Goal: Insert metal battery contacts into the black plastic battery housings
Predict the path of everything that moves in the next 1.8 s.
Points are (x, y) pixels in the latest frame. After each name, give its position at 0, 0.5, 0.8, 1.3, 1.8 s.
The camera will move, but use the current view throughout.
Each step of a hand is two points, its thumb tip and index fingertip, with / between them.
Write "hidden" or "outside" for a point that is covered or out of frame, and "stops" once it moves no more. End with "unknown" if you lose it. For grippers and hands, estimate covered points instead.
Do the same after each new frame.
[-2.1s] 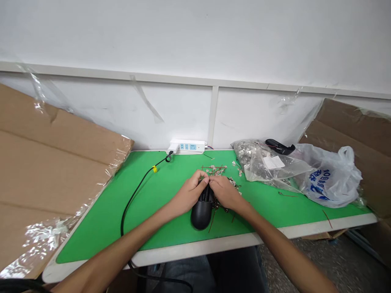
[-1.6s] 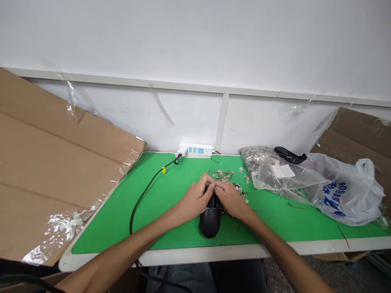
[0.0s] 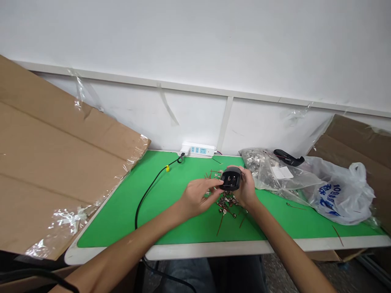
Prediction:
black plastic battery housing: (230, 179) (230, 182) (231, 185) (232, 188) (234, 190)
left hand: (220, 192)/(223, 185) (223, 196)/(225, 191) (224, 201)/(228, 196) (226, 205)/(228, 198) (227, 210)/(229, 209)

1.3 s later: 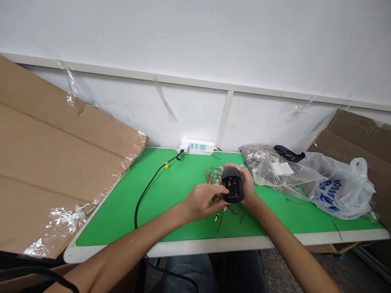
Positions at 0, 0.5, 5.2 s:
black plastic battery housing: (232, 185) (235, 187) (213, 163)
left hand: (226, 202)/(228, 195) (227, 207)/(229, 206) (212, 171)/(209, 166)

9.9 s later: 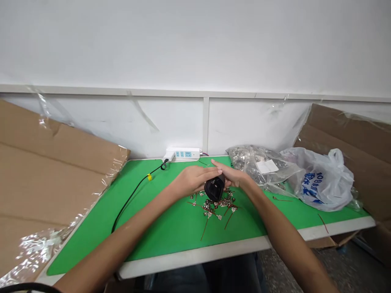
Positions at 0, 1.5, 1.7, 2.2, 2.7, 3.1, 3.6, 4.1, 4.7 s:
black plastic battery housing: (214, 187) (192, 168) (191, 167) (197, 170) (204, 173) (199, 175) stops
left hand: (210, 182)/(221, 173) (185, 172)/(191, 161) (186, 172)/(191, 159) (198, 174)/(196, 175) (205, 183)/(203, 166) (205, 184)/(199, 167) (205, 186)/(200, 168) (202, 187)/(200, 169) (197, 186)/(197, 167)
right hand: (211, 161)/(220, 178) (206, 175)/(203, 175) (203, 174)/(203, 174) (203, 169)/(207, 170) (207, 165)/(212, 167) (208, 170)/(210, 168) (209, 171)/(211, 169) (207, 170)/(210, 171) (204, 169)/(207, 168)

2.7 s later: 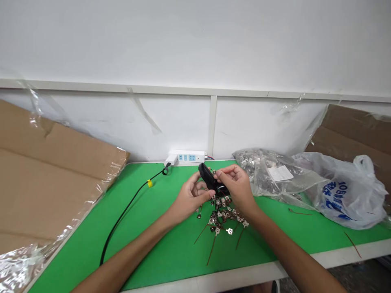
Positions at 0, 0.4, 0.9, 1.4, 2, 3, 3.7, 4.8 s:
black plastic battery housing: (212, 180) (206, 183) (208, 184) (208, 186) (206, 183) (205, 180) (194, 177) (204, 202)
metal battery contact with red wire: (214, 173) (214, 178) (215, 179) (214, 179) (210, 174) (211, 171) (199, 179) (207, 201)
left hand: (214, 192)/(210, 172) (213, 194)/(207, 173) (214, 195)/(208, 175) (209, 196)/(208, 176) (204, 195)/(206, 174) (199, 190)/(206, 171) (194, 183)/(193, 169) (206, 199)/(208, 182)
right hand: (217, 171)/(222, 174) (217, 177)/(219, 175) (218, 178)/(221, 176) (216, 178)/(220, 178) (213, 176)/(216, 175) (211, 172)/(209, 175) (207, 183)/(202, 181) (208, 204)/(202, 187)

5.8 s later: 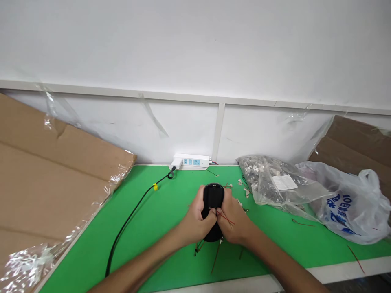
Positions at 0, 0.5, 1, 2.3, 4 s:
black plastic battery housing: (213, 211) (207, 197) (210, 197) (219, 215) (235, 229)
metal battery contact with red wire: (218, 212) (210, 198) (213, 191) hidden hidden
left hand: (217, 207)/(218, 194) (209, 195)/(211, 179) (211, 192)/(214, 188) (219, 223)/(227, 207) (223, 219)/(238, 206)
right hand: (215, 209)/(213, 198) (215, 200)/(217, 184) (215, 192)/(214, 193) (223, 186)/(209, 205) unknown

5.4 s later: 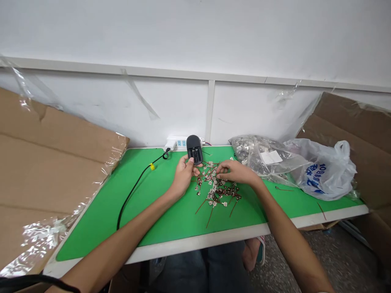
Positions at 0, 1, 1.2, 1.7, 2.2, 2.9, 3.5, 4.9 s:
black plastic battery housing: (194, 151) (200, 152) (201, 156) (205, 153) (205, 153) (203, 153) (206, 156) (203, 159)
small metal battery contact: hidden hidden (221, 164) (207, 165) (204, 166) (214, 168) (209, 175) hidden
left hand: (196, 156)/(194, 157) (199, 160)/(198, 158) (199, 160)/(198, 159) (204, 164)/(202, 159) (204, 164)/(202, 159) (202, 165)/(200, 157) (207, 174)/(205, 163) (205, 177)/(206, 172)
right hand: (217, 177)/(218, 175) (220, 169)/(215, 161) (222, 167)/(217, 158) (209, 166)/(208, 165) (207, 167)/(206, 165) (215, 168)/(214, 164) (211, 173)/(212, 173) (209, 177)/(206, 176)

